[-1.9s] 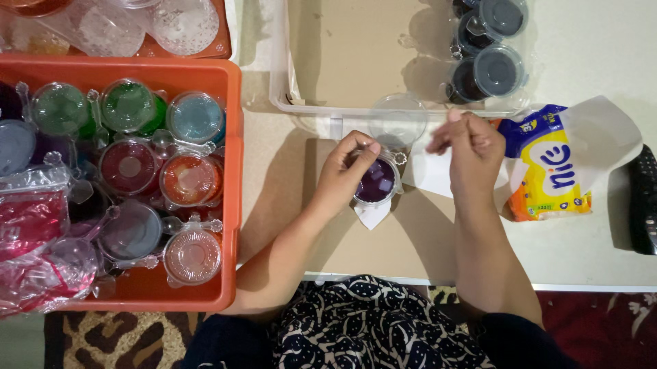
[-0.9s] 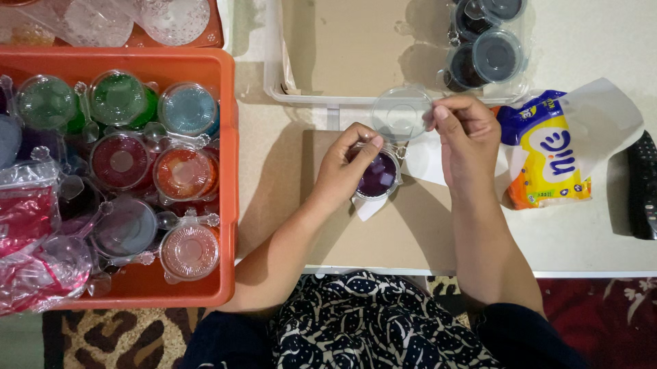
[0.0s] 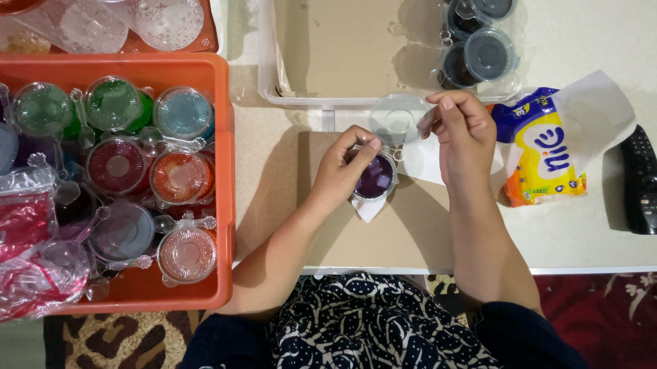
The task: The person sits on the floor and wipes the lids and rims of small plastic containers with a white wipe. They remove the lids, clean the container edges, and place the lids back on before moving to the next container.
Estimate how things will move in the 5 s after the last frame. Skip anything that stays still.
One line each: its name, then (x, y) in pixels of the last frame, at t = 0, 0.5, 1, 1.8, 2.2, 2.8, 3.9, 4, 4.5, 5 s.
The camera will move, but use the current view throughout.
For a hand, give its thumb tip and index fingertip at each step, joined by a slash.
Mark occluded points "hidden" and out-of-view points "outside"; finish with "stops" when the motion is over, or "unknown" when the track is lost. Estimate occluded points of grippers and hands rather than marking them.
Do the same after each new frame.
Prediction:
small lidded plastic cup of purple jelly: (375, 176) (364, 164) (373, 155) (382, 173) (376, 136) (361, 132) (362, 143) stops
left hand: (376, 144)/(374, 150) (358, 129)/(362, 133) (345, 125)/(378, 123) (379, 164)/(380, 142) (371, 143)/(361, 113) (337, 138)/(342, 105) (335, 134)/(354, 110) (333, 132)/(355, 109) (338, 132)/(361, 113) (339, 131)/(362, 111)
right hand: (444, 102)/(434, 102) (383, 137)/(381, 123) (394, 134)/(385, 131) (389, 153)/(389, 141) (398, 125)/(405, 122) (385, 142)/(396, 143) (375, 154)/(375, 163) (375, 151)/(371, 164) (382, 145)/(377, 165) (383, 143)/(383, 165)

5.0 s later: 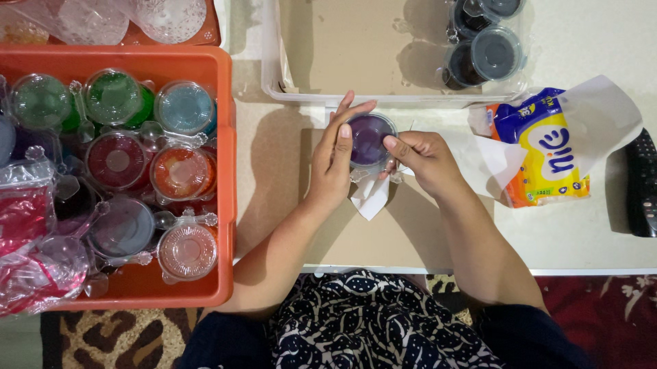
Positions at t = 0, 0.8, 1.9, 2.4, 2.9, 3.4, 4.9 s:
small lidded plastic cup of purple jelly: (369, 140) (366, 139) (372, 146) (374, 147) (377, 144) (375, 136) (384, 132)
left hand: (346, 128)/(370, 108) (342, 124)/(366, 107) (353, 130)/(376, 115) (356, 130)/(377, 116) (350, 125)/(379, 110) (334, 119)/(365, 116) (392, 151)/(378, 107)
right hand: (389, 141)/(388, 163) (389, 135)/(384, 154) (393, 129)/(400, 150) (394, 129)/(394, 151) (399, 125)/(389, 141) (405, 130)/(412, 106) (393, 136)/(404, 138)

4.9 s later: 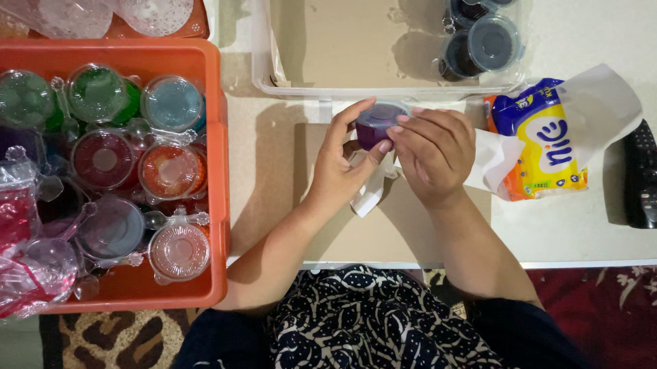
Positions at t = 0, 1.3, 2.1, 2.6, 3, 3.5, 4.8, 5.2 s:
small lidded plastic cup of purple jelly: (380, 126) (370, 119) (376, 126) (384, 142) (372, 133) (371, 138) (389, 119) (405, 2)
left hand: (388, 145)/(373, 101) (378, 139)/(355, 97) (384, 144)/(365, 102) (384, 152)/(379, 120) (376, 145)/(365, 97) (369, 147)/(362, 102) (366, 153)/(339, 117) (348, 142)/(310, 115)
right hand: (388, 131)/(400, 132) (401, 131)/(411, 134) (390, 132)/(391, 128) (399, 130)/(404, 123) (380, 146)/(390, 138) (376, 154)/(387, 145) (400, 121)/(398, 95) (417, 14)/(420, 1)

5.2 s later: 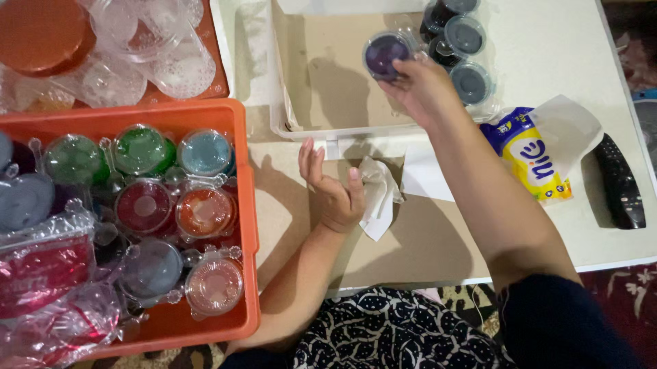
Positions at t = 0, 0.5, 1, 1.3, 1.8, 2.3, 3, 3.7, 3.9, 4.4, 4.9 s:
small lidded plastic cup of purple jelly: (388, 56) (398, 46) (395, 49) (397, 25) (388, 35) stops
small lidded plastic cup of dark brown jelly: hidden hidden hidden hidden hidden (9, 265) (9, 265) (9, 265) (9, 265) (9, 265) (34, 259)
crumpled white wipe: (379, 197) (379, 197) (379, 197) (379, 197) (343, 201) (343, 205) (344, 223) (348, 220) (350, 219) (351, 216) (353, 214)
red and clear plastic bags: (49, 292) (49, 292) (49, 292) (49, 292) (49, 292) (49, 292) (49, 237) (113, 241) (129, 258) (188, 219) (188, 219)
left hand: (353, 169)/(320, 149) (333, 163)/(298, 146) (330, 160)/(295, 144) (336, 162)/(303, 144) (341, 168)/(344, 148) (374, 280)/(375, 239) (87, 267)/outside (146, 300)/(113, 271) (163, 313)/(140, 300) (92, 241)/(14, 233) (85, 263)/outside
right hand: (399, 65)/(400, 55) (391, 53)/(398, 41) (387, 74)/(387, 44) (386, 39)/(395, 34) (358, 174)/(358, 158) (354, 203)/(344, 180) (346, 215)/(339, 192) (350, 213)/(342, 193) (350, 215)/(342, 194) (351, 211)/(341, 191) (352, 201)/(346, 183)

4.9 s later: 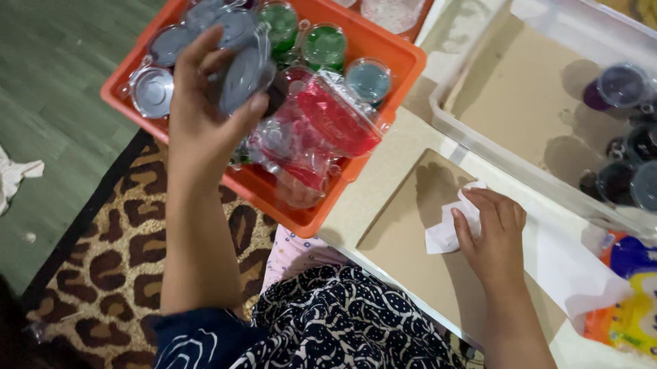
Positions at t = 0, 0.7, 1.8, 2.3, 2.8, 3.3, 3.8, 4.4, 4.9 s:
small lidded plastic cup of dark brown jelly: (246, 79) (527, 167) (510, 183) (505, 185) (499, 172) (504, 176) (520, 186) (502, 187) (498, 182)
crumpled white wipe: (453, 223) (494, 221) stops
thin wooden toothpick: hidden hidden hidden hidden (524, 203) (548, 198) stops
left hand: (267, 106)/(216, 35) (526, 199)/(518, 126) (512, 210)/(518, 140) (517, 213)/(517, 141) (511, 204)/(501, 149) (496, 209)/(501, 148) (494, 215)/(519, 153) (495, 155)/(521, 164) (491, 149)/(515, 157)
right hand: (455, 213)/(465, 194) (550, 202)/(558, 194) (532, 210)/(532, 191) (528, 209)/(526, 188) (536, 207)/(552, 187) (491, 212)/(518, 203) (501, 209)/(512, 205) (479, 214)/(493, 205) (479, 211)/(488, 200)

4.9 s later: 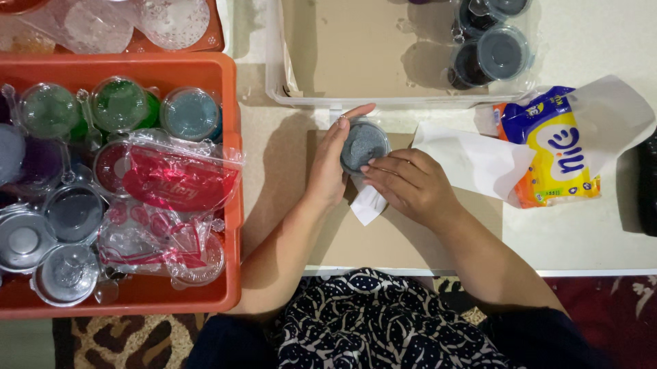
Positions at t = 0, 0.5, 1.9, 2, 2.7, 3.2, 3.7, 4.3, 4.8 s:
small lidded plastic cup of dark brown jelly: (364, 149) (365, 152) (383, 181) (382, 181) (372, 161) (370, 158) (361, 151) (356, 150) (357, 157)
crumpled white wipe: (369, 203) (369, 203) (369, 203) (369, 203) (369, 203) (369, 203) (369, 203) (369, 203) (395, 181)
left hand: (342, 119)/(370, 110) (340, 121)/(370, 119) (378, 142)/(398, 151) (378, 142)/(397, 150) (357, 125)/(376, 122) (353, 124)/(373, 122) (350, 125)/(358, 129) (342, 118)/(347, 122) (347, 121)/(354, 126)
right hand: (368, 181)/(366, 170) (369, 181)/(368, 176) (442, 136)/(454, 126) (443, 126)/(466, 112) (429, 134)/(437, 128) (409, 137)/(410, 139) (478, 142)/(479, 142) (445, 146)/(463, 143) (404, 165)/(413, 161)

